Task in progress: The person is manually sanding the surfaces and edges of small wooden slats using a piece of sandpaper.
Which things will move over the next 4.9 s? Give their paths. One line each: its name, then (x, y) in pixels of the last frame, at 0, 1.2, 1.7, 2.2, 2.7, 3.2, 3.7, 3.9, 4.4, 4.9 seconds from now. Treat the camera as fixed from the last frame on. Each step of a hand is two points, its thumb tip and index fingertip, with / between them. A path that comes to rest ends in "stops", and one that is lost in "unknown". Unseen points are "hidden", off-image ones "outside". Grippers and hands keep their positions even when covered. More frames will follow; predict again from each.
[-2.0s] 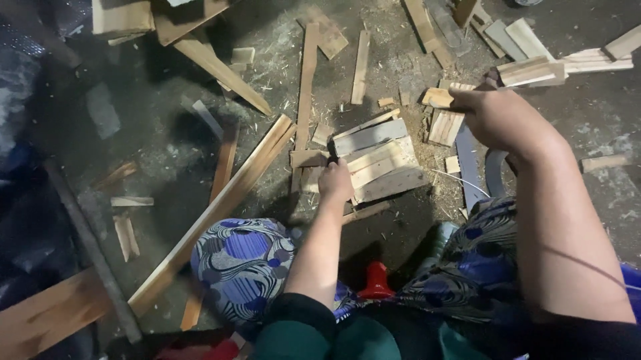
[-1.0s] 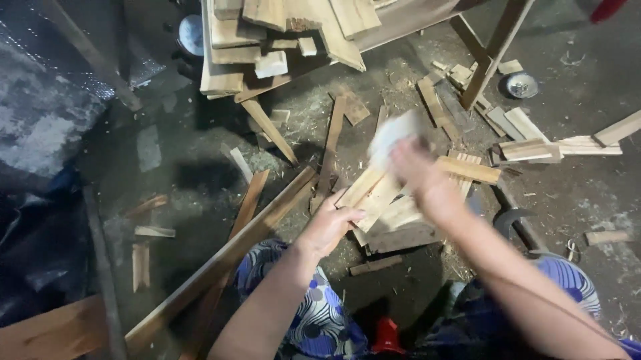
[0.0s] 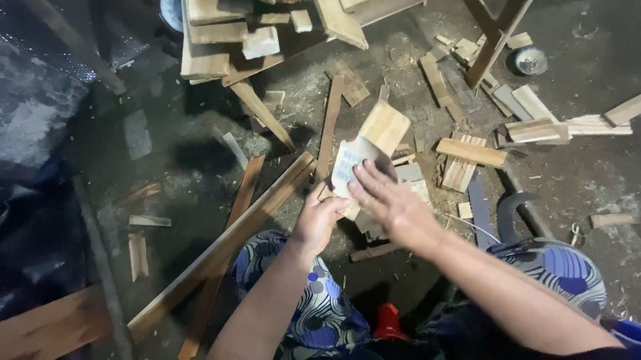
light wooden slat: (368, 155) (371, 164) (381, 160) (408, 152) (412, 153) (410, 138) (390, 149) (383, 159) (380, 161) (380, 164)
piece of sandpaper: (359, 167) (358, 156) (415, 162) (430, 157) (436, 158) (433, 151) (452, 126) (429, 125) (380, 149) (375, 148)
left hand: (349, 202)/(346, 174) (354, 208)/(352, 181) (358, 201)/(372, 178) (414, 276)/(426, 245) (406, 247)/(400, 211) (413, 217)/(393, 181) (367, 167)/(370, 159) (366, 188)/(365, 173) (355, 202)/(360, 174) (360, 205)/(366, 193)
right hand: (384, 203)/(348, 186) (386, 193)/(349, 176) (426, 134)/(402, 135) (435, 150)/(425, 133) (440, 149)/(438, 144) (435, 148)/(427, 129) (463, 131)/(464, 121) (423, 141)/(407, 127) (408, 182)/(373, 162) (402, 192)/(359, 164)

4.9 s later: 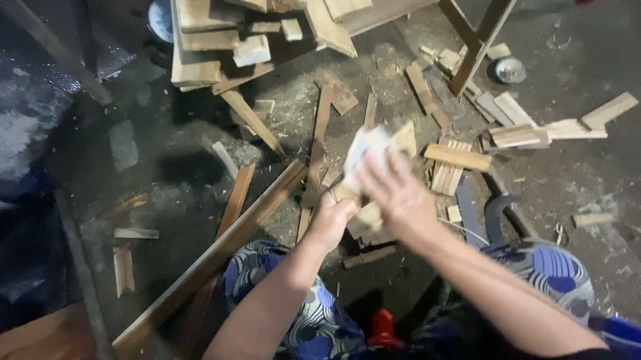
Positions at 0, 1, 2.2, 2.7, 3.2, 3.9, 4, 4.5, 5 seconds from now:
light wooden slat: (374, 170) (371, 167) (358, 159) (365, 164) (376, 171) (370, 164) (366, 166) (368, 170) (369, 171)
piece of sandpaper: (369, 154) (412, 126) (368, 174) (373, 159) (369, 155) (424, 111) (400, 132) (391, 135) (395, 141)
left hand: (355, 210)/(360, 198) (343, 207)/(343, 180) (326, 173)/(332, 166) (342, 194)/(339, 175) (348, 204)/(348, 180) (340, 199)/(338, 169) (340, 198)/(339, 169) (341, 201)/(336, 174) (360, 209)/(363, 175)
right hand: (397, 197)/(353, 170) (419, 158)/(397, 133) (370, 211)/(345, 189) (395, 198)/(355, 172) (389, 191)/(354, 173) (422, 142)/(410, 120) (405, 171)/(378, 156) (402, 175)/(374, 159) (403, 179)/(375, 153)

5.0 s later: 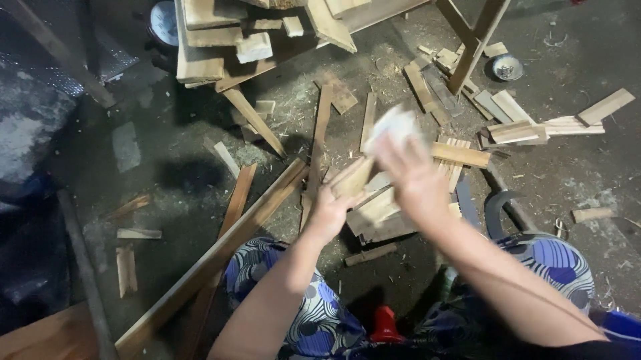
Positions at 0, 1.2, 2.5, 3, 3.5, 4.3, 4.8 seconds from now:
light wooden slat: (370, 163) (384, 154) (369, 160) (371, 160) (366, 161) (389, 161) (395, 157)
piece of sandpaper: (395, 133) (422, 104) (418, 120) (444, 108) (347, 162) (355, 146) (360, 142)
left hand: (361, 200)/(364, 167) (358, 193)/(370, 170) (344, 187)/(344, 163) (344, 183)/(339, 165) (343, 169)/(335, 167) (388, 177)/(371, 140) (388, 162)/(389, 144)
right hand: (403, 171)/(375, 145) (435, 136)/(404, 119) (428, 142)/(407, 127) (451, 134)/(436, 117) (377, 189)/(347, 172) (418, 141)/(406, 146) (422, 137)/(411, 145)

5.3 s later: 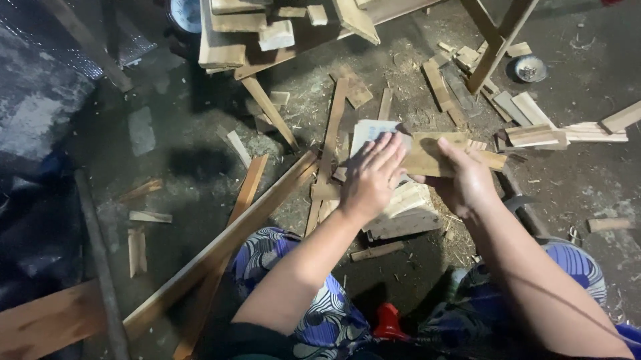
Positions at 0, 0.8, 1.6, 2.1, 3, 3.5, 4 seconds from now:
light wooden slat: (411, 154) (425, 137) (398, 159) (394, 156) (409, 148) (410, 145) (416, 143)
piece of sandpaper: (379, 141) (342, 126) (350, 151) (337, 127) (355, 125) (349, 130) (346, 128)
left hand: (408, 165)/(406, 148) (360, 140)/(356, 126) (323, 120)/(352, 126) (325, 136)/(322, 140) (365, 141)/(369, 132) (354, 145)/(363, 132) (360, 145)/(360, 131)
right hand: (441, 133)/(433, 141) (463, 127)/(458, 137) (433, 168)/(423, 151) (437, 151)/(448, 106) (476, 128)/(454, 136) (478, 127)/(460, 135) (485, 129)/(463, 134)

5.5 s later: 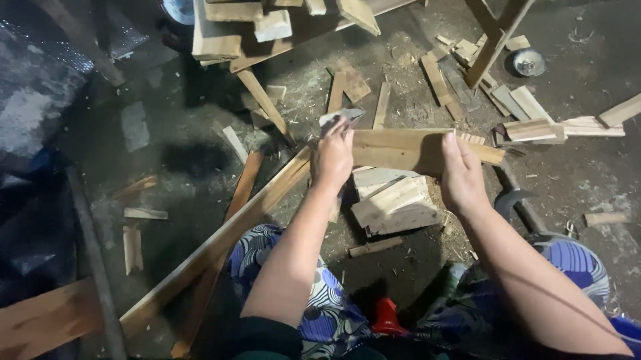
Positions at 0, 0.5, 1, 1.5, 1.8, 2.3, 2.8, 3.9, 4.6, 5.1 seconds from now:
light wooden slat: (399, 150) (400, 152) (402, 152) (413, 153) (392, 156) (413, 138) (423, 129) (364, 125) (421, 185) (406, 152)
piece of sandpaper: (340, 121) (343, 130) (352, 134) (378, 135) (409, 144) (408, 147) (401, 147) (342, 144) (402, 170) (327, 128)
left hand: (352, 134)/(351, 124) (350, 133)/(349, 135) (361, 143)/(365, 131) (381, 159)/(395, 136) (413, 167)/(437, 148) (415, 166)/(428, 153) (412, 171)/(420, 151) (351, 125)/(354, 136) (408, 179)/(405, 190) (325, 141)/(334, 126)
right hand: (447, 135)/(429, 139) (450, 143)/(439, 154) (454, 138)/(442, 151) (475, 135)/(454, 148) (454, 130)/(434, 149) (481, 121)/(454, 131) (493, 113)/(470, 125) (377, 203)/(368, 150) (449, 128)/(431, 134) (428, 160)/(436, 148)

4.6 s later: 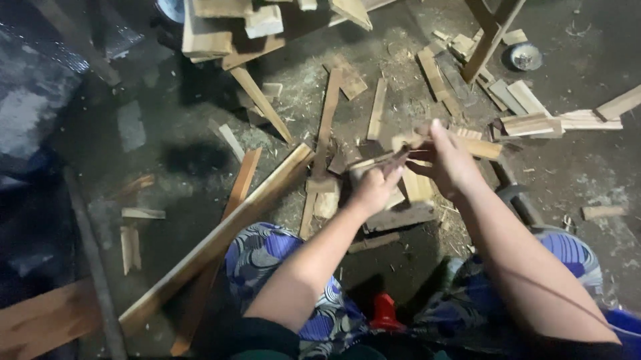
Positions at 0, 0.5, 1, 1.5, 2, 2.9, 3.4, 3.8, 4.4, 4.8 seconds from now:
light wooden slat: (414, 175) (400, 142) (400, 151) (376, 118) (390, 133) (406, 132) (408, 122) (406, 119) (396, 128) (394, 135)
piece of sandpaper: (394, 160) (315, 117) (311, 131) (318, 133) (369, 135) (355, 114) (376, 122) (337, 108) (378, 118) (330, 101)
left hand: (400, 169)/(398, 181) (313, 130)/(323, 115) (317, 146)/(323, 123) (322, 145)/(320, 143) (391, 159)/(395, 133) (382, 123)/(382, 105) (367, 126)/(389, 111) (363, 123)/(363, 101) (379, 116)/(395, 103) (352, 108)/(344, 99)
right hand: (440, 116)/(423, 123) (421, 150)/(429, 138) (362, 157)/(377, 125) (380, 111)/(384, 103) (416, 139)/(411, 133) (439, 119)/(426, 123) (452, 109)/(440, 116) (453, 94)/(437, 106) (457, 108)/(418, 129) (438, 100)/(444, 129)

